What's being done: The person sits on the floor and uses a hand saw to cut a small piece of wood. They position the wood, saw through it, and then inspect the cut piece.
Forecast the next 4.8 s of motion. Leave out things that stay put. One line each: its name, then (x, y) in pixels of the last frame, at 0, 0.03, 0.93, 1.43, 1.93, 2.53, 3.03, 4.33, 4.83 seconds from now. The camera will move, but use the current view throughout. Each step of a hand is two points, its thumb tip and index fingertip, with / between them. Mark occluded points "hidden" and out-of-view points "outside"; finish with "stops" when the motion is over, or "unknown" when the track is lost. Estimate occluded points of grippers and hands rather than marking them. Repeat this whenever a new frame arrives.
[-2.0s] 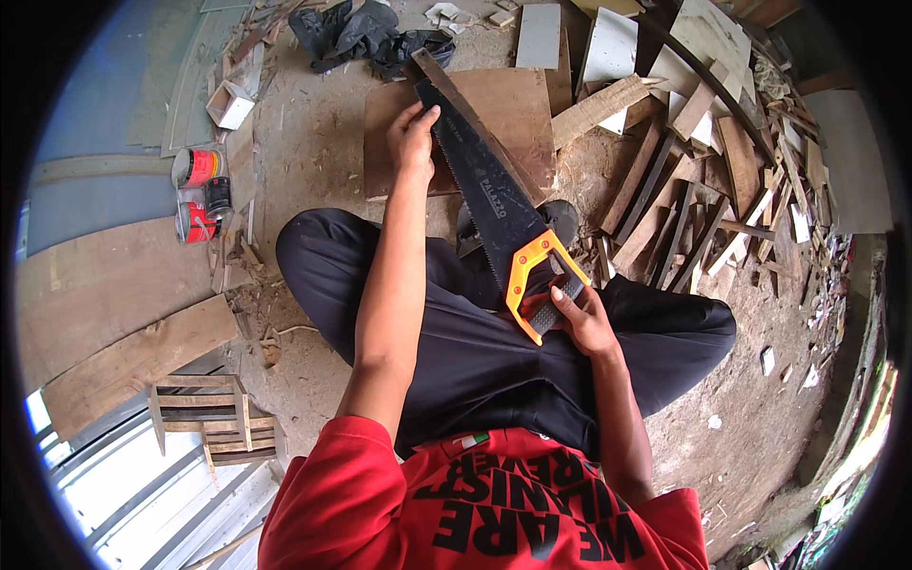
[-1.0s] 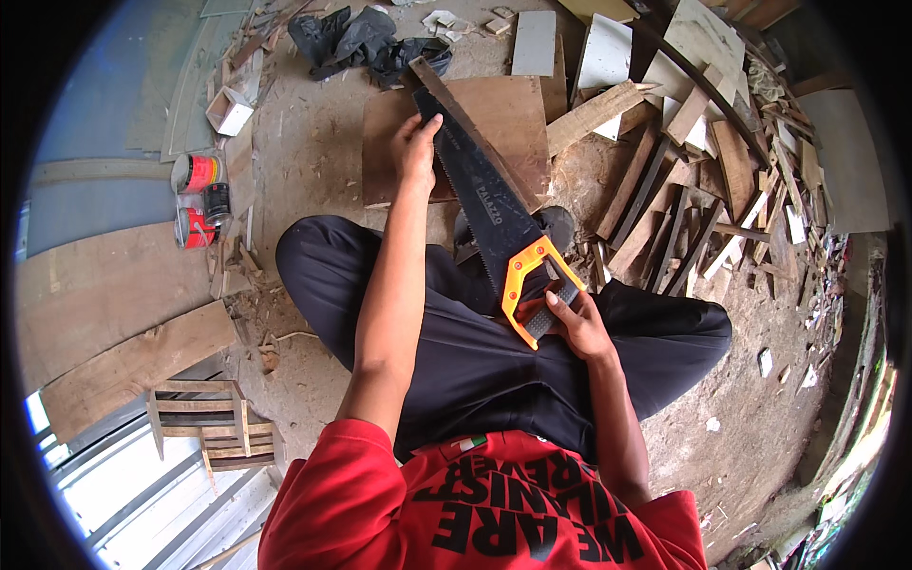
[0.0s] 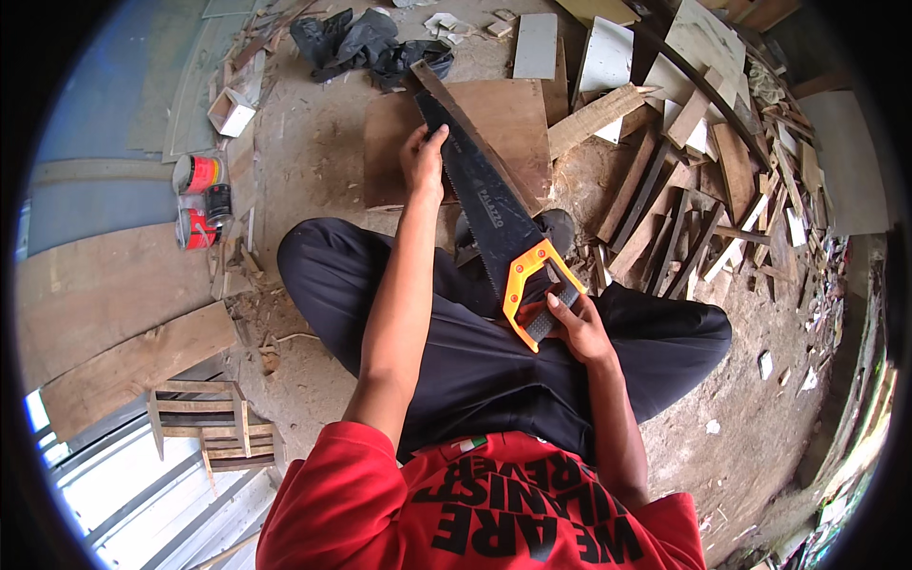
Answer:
left hand: (445, 125)/(441, 124) (446, 127)/(442, 127) (462, 132)/(457, 127) (465, 138)/(459, 128) (470, 133)/(463, 130) stops

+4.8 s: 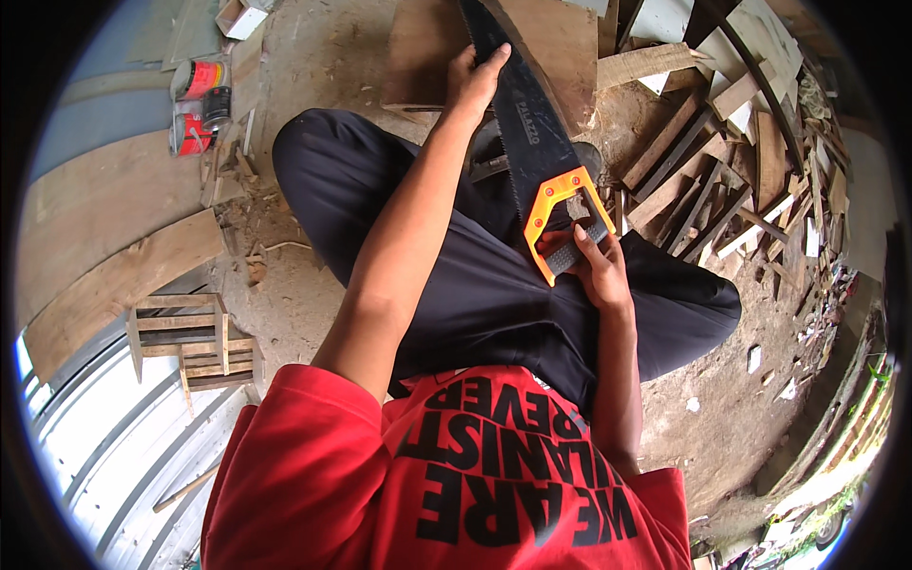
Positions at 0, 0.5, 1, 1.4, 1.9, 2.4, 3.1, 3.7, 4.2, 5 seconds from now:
right hand: (581, 228)/(569, 224) (581, 227)/(567, 223) (580, 228)/(567, 224) (580, 229)/(569, 225) (580, 228)/(569, 224) (577, 231)/(569, 225) (573, 233)/(566, 226) (607, 175)/(602, 176) (572, 167)/(574, 151) (568, 89)/(573, 77)

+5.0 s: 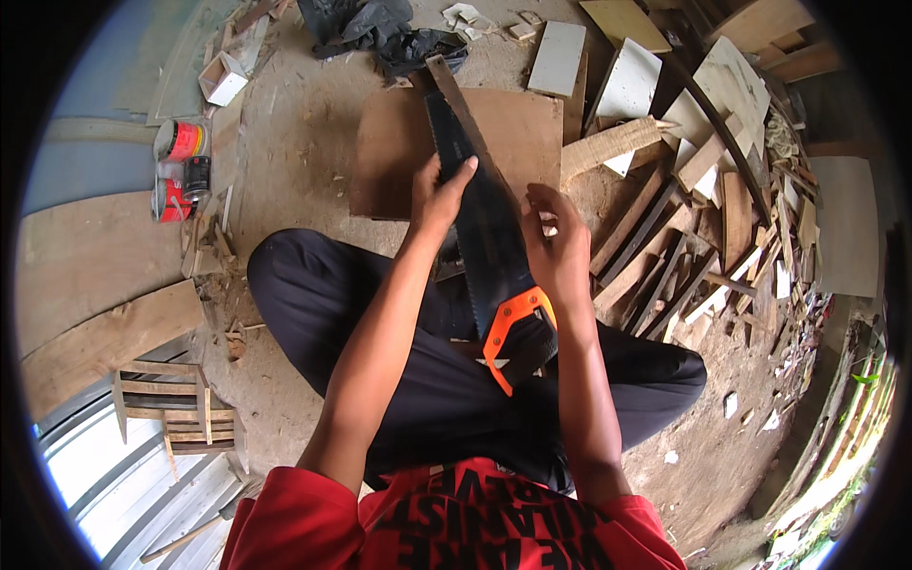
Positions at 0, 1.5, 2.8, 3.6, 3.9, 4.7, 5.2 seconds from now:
hand saw with orange handle: (493, 256) (486, 247) (490, 252) (668, 229) (647, 215) (583, 230) (473, 264)
flat brown wood strip: (479, 142) (472, 129) (487, 154) (481, 156) (473, 156) (474, 94) (397, 111)
left hand: (475, 160)/(473, 156) (477, 171)/(474, 161) (473, 153)/(472, 144) (446, 137)/(472, 114) (462, 162)/(483, 140) (423, 54)/(491, 67) (340, 91)/(388, 80)
right hand: (529, 204)/(535, 189) (492, 146)/(492, 142) (530, 282)/(524, 296) (649, 308)/(637, 304) (649, 303)/(630, 297) (630, 333)/(607, 326) (599, 333)/(574, 348)

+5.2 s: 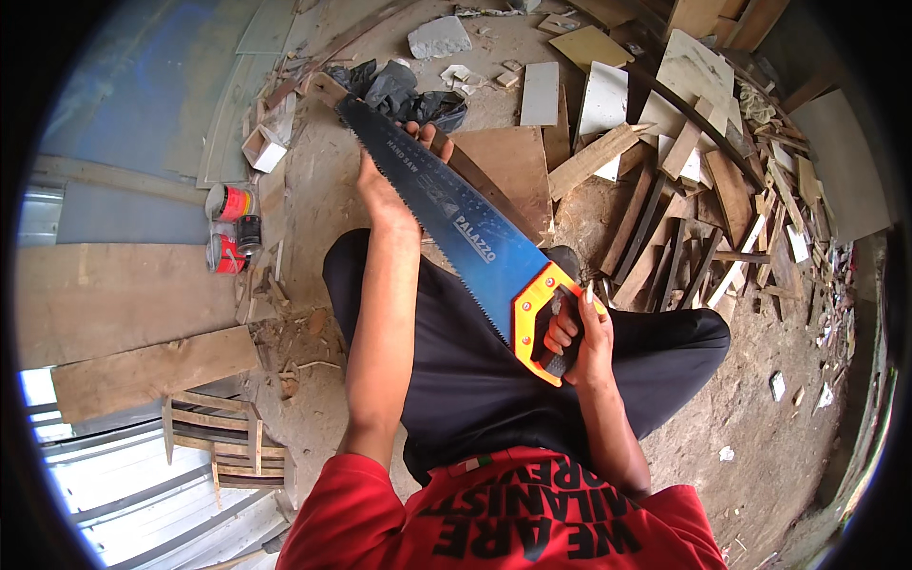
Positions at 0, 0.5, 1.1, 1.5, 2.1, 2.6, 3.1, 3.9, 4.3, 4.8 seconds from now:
hand saw with orange handle: (477, 249) (457, 257) (429, 279) (432, 271) (438, 274) (447, 265) (450, 257) (476, 278) (489, 303) (489, 305)
flat brown wood strip: (406, 147) (373, 144) (387, 170) (387, 171) (388, 172) (389, 158) (392, 148) (423, 174) (446, 211) (449, 216)
left hand: (367, 138)/(397, 128) (332, 138)/(353, 124) (333, 133)/(342, 128) (328, 144)/(334, 129) (328, 150)/(338, 128) (340, 158)/(355, 125) (340, 156)/(370, 127) (373, 175)/(408, 157) (394, 199)/(421, 184) (398, 204)/(425, 190)
right hand: (591, 288)/(574, 308) (597, 296)/(582, 320) (575, 315)/(563, 331) (578, 315)/(567, 334) (583, 312)/(571, 332) (595, 303)/(583, 321) (602, 307)/(586, 322) (604, 323)/(595, 340) (592, 343)/(585, 364) (588, 345)/(580, 365)

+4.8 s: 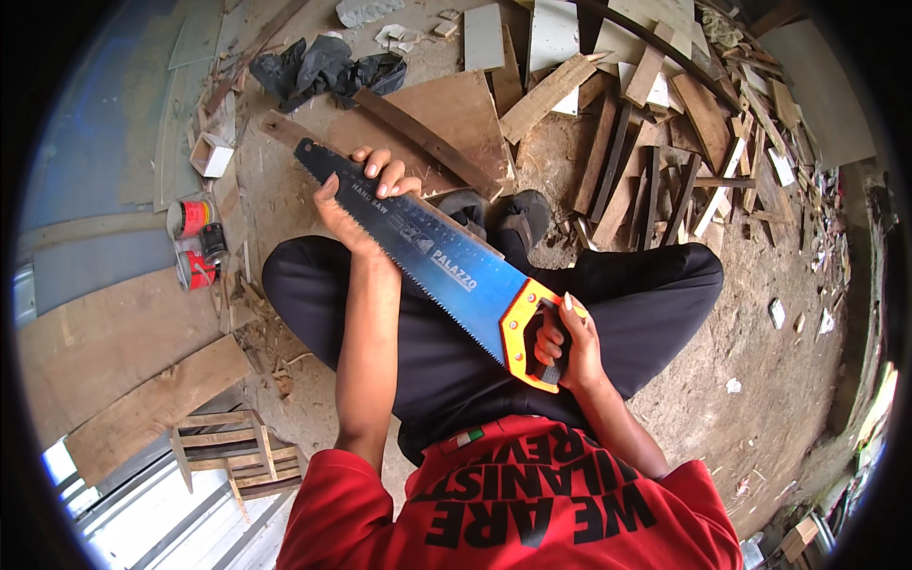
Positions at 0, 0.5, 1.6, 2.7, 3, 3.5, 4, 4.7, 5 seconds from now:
hand saw with orange handle: (450, 271) (449, 271) (453, 284) (462, 279) (457, 274) (459, 274) (456, 273) (481, 263) (488, 253)
flat brown wood strip: (388, 182) (390, 180) (405, 184) (409, 175) (400, 169) (403, 167) (393, 164) (424, 153) (449, 165)
left hand: (330, 182)/(357, 160) (335, 183)/(364, 162) (355, 187)/(386, 163) (375, 186)/(401, 164) (375, 180)/(406, 161) (373, 184)/(404, 164) (369, 188)/(401, 170) (397, 147)/(433, 139) (433, 158)/(434, 162)
right hand: (569, 296)/(564, 318) (565, 300)/(556, 322) (519, 286)/(519, 285) (526, 290)/(520, 288) (527, 290)/(523, 281) (528, 290)/(527, 286) (508, 232)/(491, 222) (476, 224)/(476, 231) (478, 210)/(485, 221)

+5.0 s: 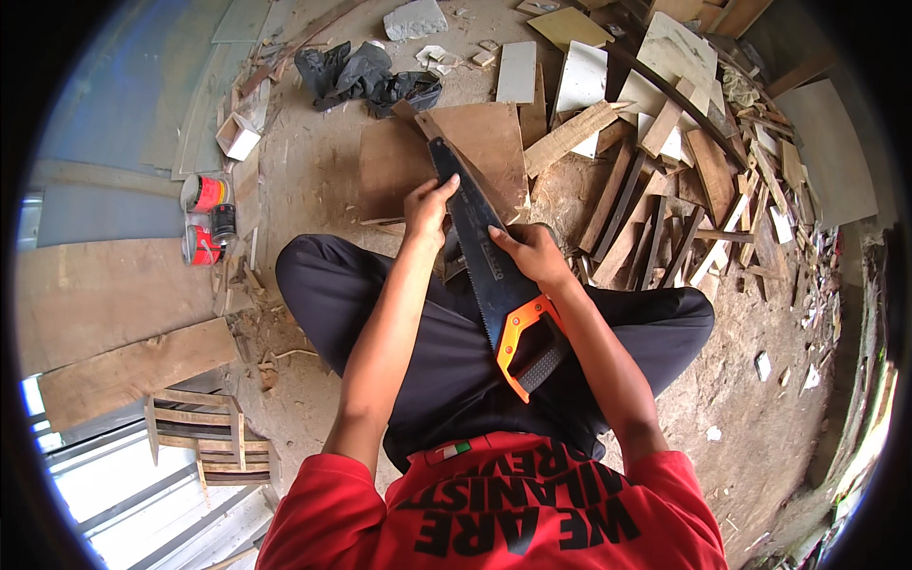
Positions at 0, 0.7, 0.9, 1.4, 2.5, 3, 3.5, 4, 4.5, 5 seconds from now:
hand saw with orange handle: (496, 275) (495, 282) (493, 282) (492, 281) (507, 282) (479, 291) (462, 236) (475, 226) (470, 226) (477, 242)
flat brown wood strip: (472, 187) (474, 196) (473, 199) (473, 201) (464, 165) (416, 210) (398, 182) (400, 192) (402, 202) (414, 195)
dark brown wood strip: (477, 172) (477, 172) (477, 172) (477, 172) hidden (445, 146) (466, 142) stops
left hand: (458, 178)/(458, 182) (458, 185)/(451, 187) (467, 188)/(458, 187) (466, 186)/(458, 183) (465, 182)/(465, 185) (412, 206)/(413, 209) (392, 173)/(377, 173) (410, 173)/(412, 175) (357, 144)/(340, 148) (358, 197)/(361, 202)
right hand: (493, 233)/(497, 245) (531, 259)/(522, 270) (521, 256)/(509, 269) (518, 256)/(512, 272) (538, 244)/(529, 258) (494, 190)/(509, 167) (551, 195)/(550, 204) (552, 225)/(551, 229) (553, 224)/(554, 230) (563, 229)/(564, 235)

